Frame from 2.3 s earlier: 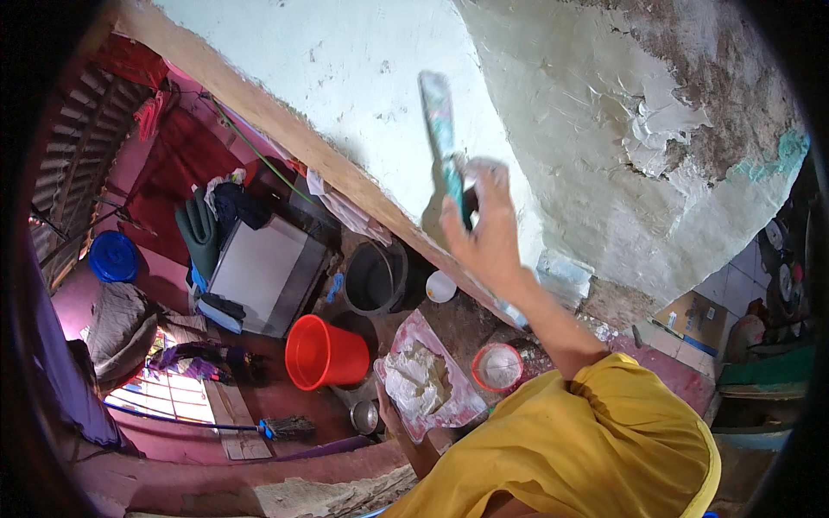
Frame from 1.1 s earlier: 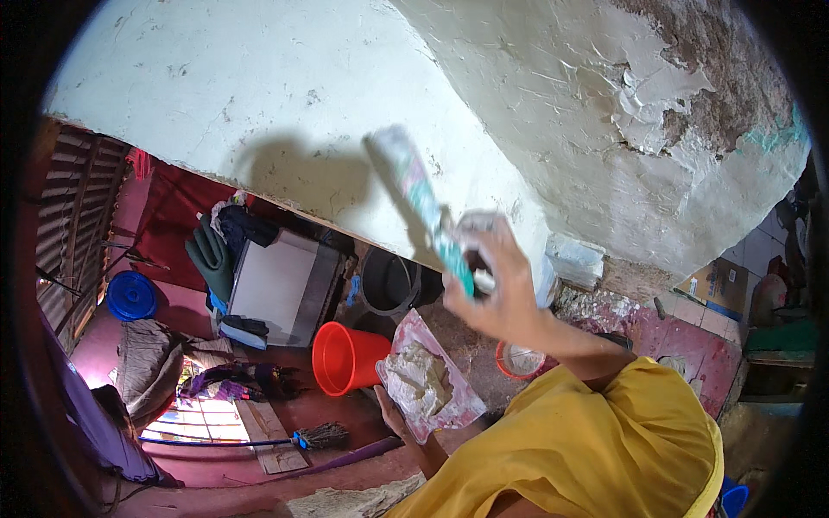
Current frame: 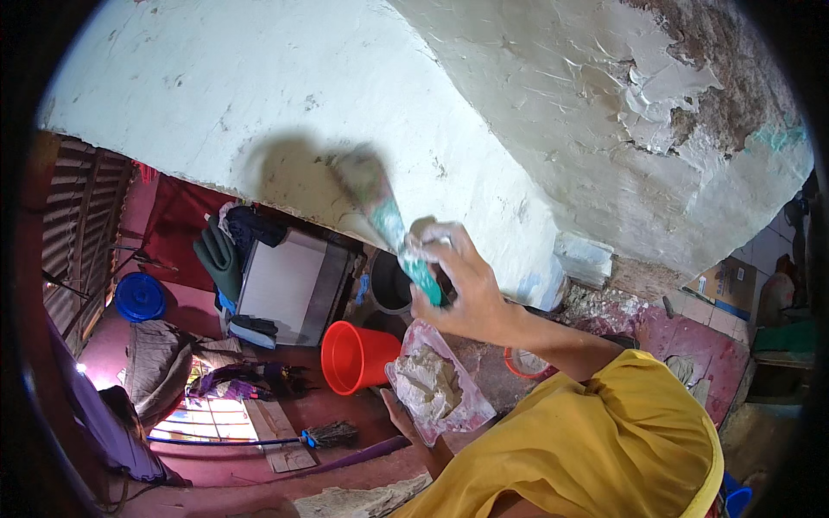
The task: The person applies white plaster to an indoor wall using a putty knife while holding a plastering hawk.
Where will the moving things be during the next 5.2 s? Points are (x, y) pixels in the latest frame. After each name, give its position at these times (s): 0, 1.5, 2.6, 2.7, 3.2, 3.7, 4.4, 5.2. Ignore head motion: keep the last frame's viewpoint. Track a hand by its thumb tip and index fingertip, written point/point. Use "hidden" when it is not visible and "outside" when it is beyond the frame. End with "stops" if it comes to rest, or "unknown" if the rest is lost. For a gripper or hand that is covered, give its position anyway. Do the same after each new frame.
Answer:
putty knife with teal handle: (391, 227) (434, 163) (527, 285) (526, 285) (431, 362) (436, 373) (422, 418) (444, 428)
pink plastering hawk with white plaster: hidden hidden (472, 403) (474, 402) (480, 403) (458, 416) (462, 444) (466, 444)
right hand: (420, 286)/(414, 249) (446, 209)/(448, 168) (569, 298)/(574, 281) (564, 308)/(576, 284) (486, 339)/(472, 329) (498, 353)/(492, 345) (470, 401)/(496, 394) (490, 405)/(513, 392)

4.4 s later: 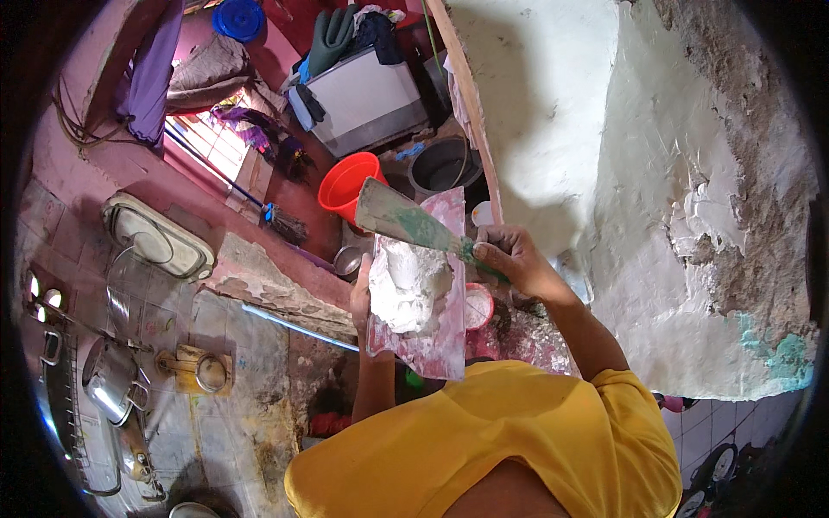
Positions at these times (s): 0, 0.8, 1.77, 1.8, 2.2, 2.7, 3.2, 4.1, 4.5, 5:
putty knife with teal handle: (434, 233) (435, 254) (493, 264) (494, 249) (439, 228) (442, 238) (532, 260) (454, 241) (503, 220) (489, 269)
pink plastering hawk with white plaster: (417, 287) (416, 292) (409, 282) (409, 282) (421, 282) (410, 278) (400, 274) (403, 279) (398, 292) (398, 285)
right hand: (474, 248)/(484, 265) (478, 264)/(492, 276) (516, 267)/(520, 268) (520, 263)/(520, 262) (480, 251)/(480, 233) (491, 258)/(483, 238) (536, 272)/(534, 255) (490, 264)/(487, 250) (535, 231)/(530, 217) (522, 272)/(517, 258)

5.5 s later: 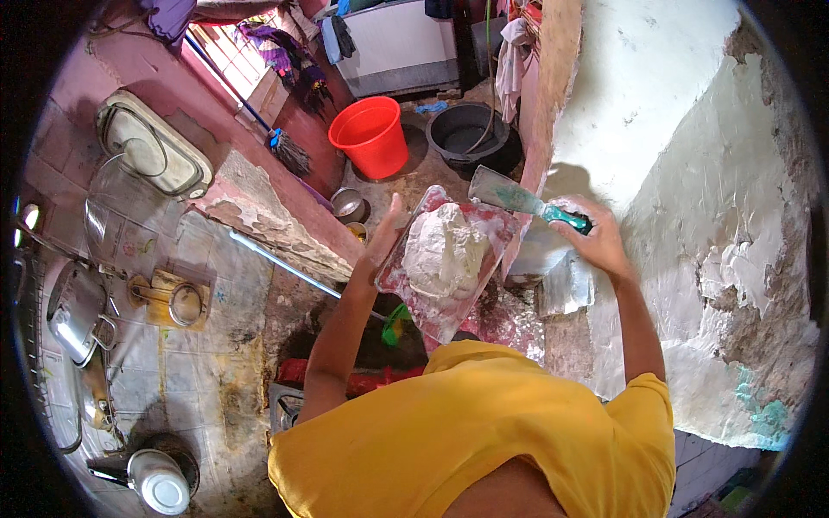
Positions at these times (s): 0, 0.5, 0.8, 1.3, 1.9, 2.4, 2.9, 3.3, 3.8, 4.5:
putty knife with teal handle: (530, 203) (514, 213) (501, 229) (490, 243) (506, 239) (509, 234) (528, 212) (553, 202) (541, 223) (538, 246)
pink plastering hawk with white plaster: (447, 260) (457, 271) (461, 278) (459, 289) (455, 267) (459, 256) (467, 244) (473, 237) (468, 251) (473, 266)
left hand: (396, 194)/(442, 209) (426, 202)/(455, 231) (437, 204)/(458, 235) (449, 209)/(474, 239) (420, 209)/(459, 225) (421, 204)/(459, 217) (414, 207)/(451, 206) (410, 205)/(447, 194) (426, 207)/(453, 206) (440, 217)/(470, 224)
right hand: (556, 225)/(559, 203) (537, 230)/(538, 210) (525, 242)/(523, 225) (515, 252)/(513, 234) (537, 257)/(533, 238) (531, 256)/(529, 235) (548, 236)/(547, 214) (574, 229)/(576, 211) (556, 244)/(559, 226) (557, 264)/(559, 250)

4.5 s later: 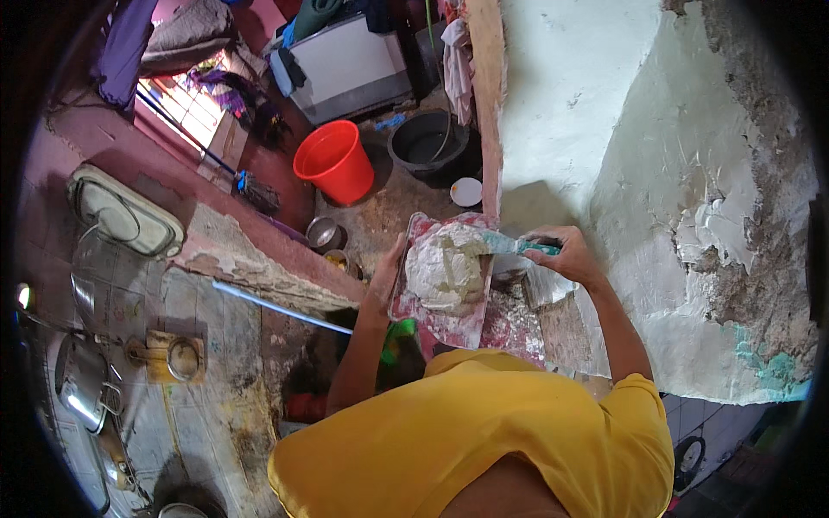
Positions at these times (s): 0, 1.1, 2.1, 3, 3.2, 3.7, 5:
putty knife with teal handle: (505, 243) (513, 219) (523, 234) hidden hidden hidden hidden
pink plastering hawk with white plaster: (444, 276) (457, 252) (464, 254) (445, 224) (439, 220) (432, 226) (428, 239)
left hand: (402, 234)/(434, 235) (403, 226)/(431, 218) (409, 232)/(435, 220) (384, 199)/(413, 189) (381, 201)/(407, 192) (376, 208)/(397, 202) (376, 219)/(399, 212)
right hand: (527, 257)/(527, 243) (538, 237)/(534, 227) (545, 252)/(538, 244) unknown

